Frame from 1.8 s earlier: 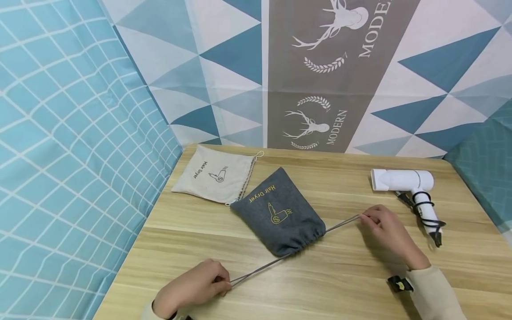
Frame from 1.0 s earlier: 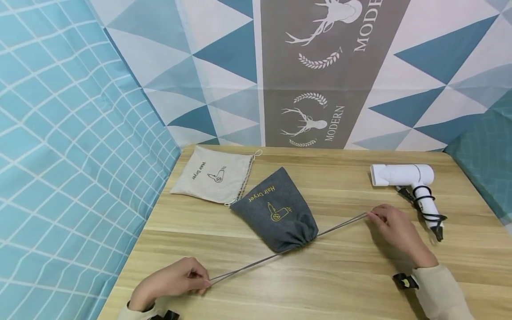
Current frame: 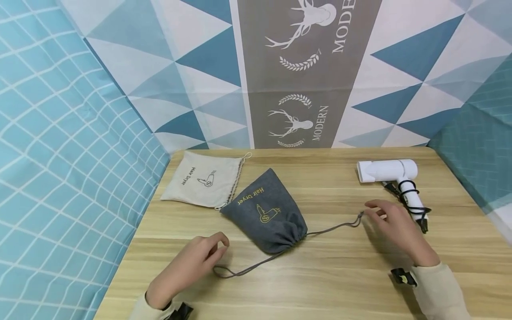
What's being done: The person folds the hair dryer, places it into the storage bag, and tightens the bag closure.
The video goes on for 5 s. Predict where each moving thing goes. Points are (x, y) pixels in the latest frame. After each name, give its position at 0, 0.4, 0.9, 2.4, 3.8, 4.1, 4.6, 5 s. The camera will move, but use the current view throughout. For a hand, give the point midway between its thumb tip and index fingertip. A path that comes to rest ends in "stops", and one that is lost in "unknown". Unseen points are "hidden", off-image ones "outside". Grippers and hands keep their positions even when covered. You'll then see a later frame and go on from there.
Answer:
white folding hair dryer with black cord: (398, 179) (398, 179) (398, 179) (398, 177) (397, 176) (393, 169) (376, 166) (370, 169)
left hand: (223, 250) (240, 230) (273, 213) (363, 165) (369, 166) (370, 161) (371, 159) (366, 161)
right hand: (363, 209) (373, 203) (394, 188) (406, 194) (405, 191) (403, 184) (393, 179) (383, 182)

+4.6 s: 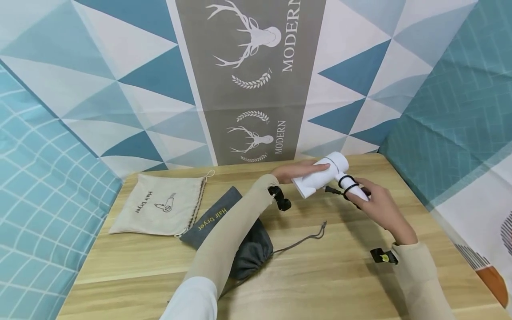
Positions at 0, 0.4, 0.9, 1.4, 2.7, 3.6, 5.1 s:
white folding hair dryer with black cord: (332, 176) (326, 180) (306, 187) (289, 190) (254, 212) (246, 231) (241, 236)
left hand: (327, 169) (323, 172) (307, 173) (289, 173) (252, 188) (249, 200) (238, 207)
right hand: (347, 187) (338, 191) (322, 199) (306, 202) (272, 218) (265, 235) (265, 231)

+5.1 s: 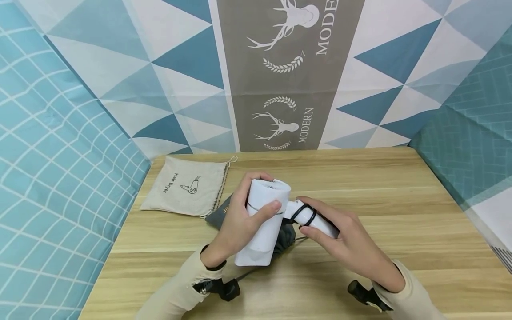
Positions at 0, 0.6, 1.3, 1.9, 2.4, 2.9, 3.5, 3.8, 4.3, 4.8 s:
white folding hair dryer with black cord: (274, 220) (277, 226) (271, 238) (267, 236) (268, 234) (270, 238) (272, 242) (277, 244) (251, 225) (246, 220)
left hand: (271, 192) (268, 194) (263, 208) (256, 204) (253, 205) (251, 208) (250, 212) (253, 216) (219, 196) (209, 188)
right hand: (296, 217) (298, 217) (289, 237) (291, 234) (292, 233) (292, 237) (292, 238) (293, 237) (289, 220) (275, 236)

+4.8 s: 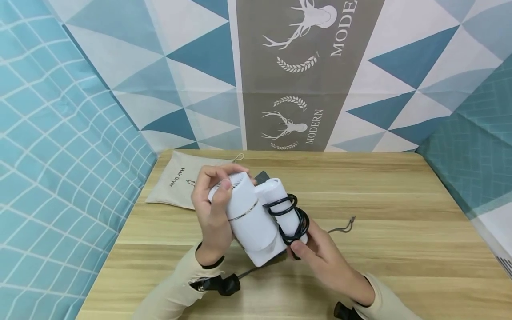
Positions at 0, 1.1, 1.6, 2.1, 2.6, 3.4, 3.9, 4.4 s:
white folding hair dryer with black cord: (258, 218) (275, 209) (274, 209) (273, 210) (271, 211) (270, 212) (274, 208) (278, 204)
beige drawstring bag: (192, 181) (192, 181) (192, 181) (192, 181) (192, 181) (188, 183) (200, 190) (206, 207)
left hand: (224, 184) (230, 164) (225, 167) (221, 168) (216, 190) (208, 185) (211, 183) (221, 193)
right hand: (285, 235) (304, 217) (305, 217) (302, 215) (301, 218) (301, 220) (306, 219) (311, 217)

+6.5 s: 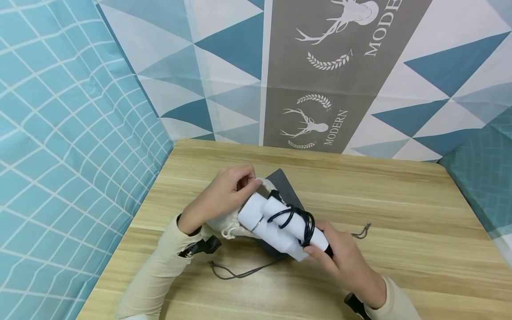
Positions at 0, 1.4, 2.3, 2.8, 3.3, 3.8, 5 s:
white folding hair dryer with black cord: (280, 226) (281, 234) (259, 229) (258, 229) (257, 231) (249, 243) (238, 232)
beige drawstring bag: (235, 211) (236, 220) (224, 204) (227, 207) (228, 214) (220, 236) (217, 234)
left hand: (252, 186) (261, 204) (249, 201) (249, 198) (248, 205) (235, 219) (227, 219)
right hand: (304, 240) (300, 233) (272, 233) (267, 238) (270, 238) (271, 242) (242, 229)

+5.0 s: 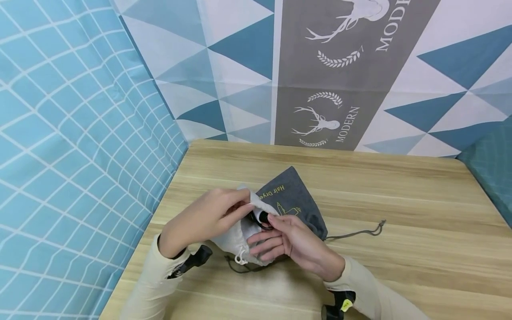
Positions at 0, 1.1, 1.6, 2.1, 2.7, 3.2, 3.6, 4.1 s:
left hand: (242, 213) (242, 218) (250, 221) (258, 235) (261, 247) (248, 257) (240, 272) (231, 289)
right hand: (256, 223) (241, 222) (242, 226) (251, 234) (282, 209) (272, 216) (282, 214) (297, 194)

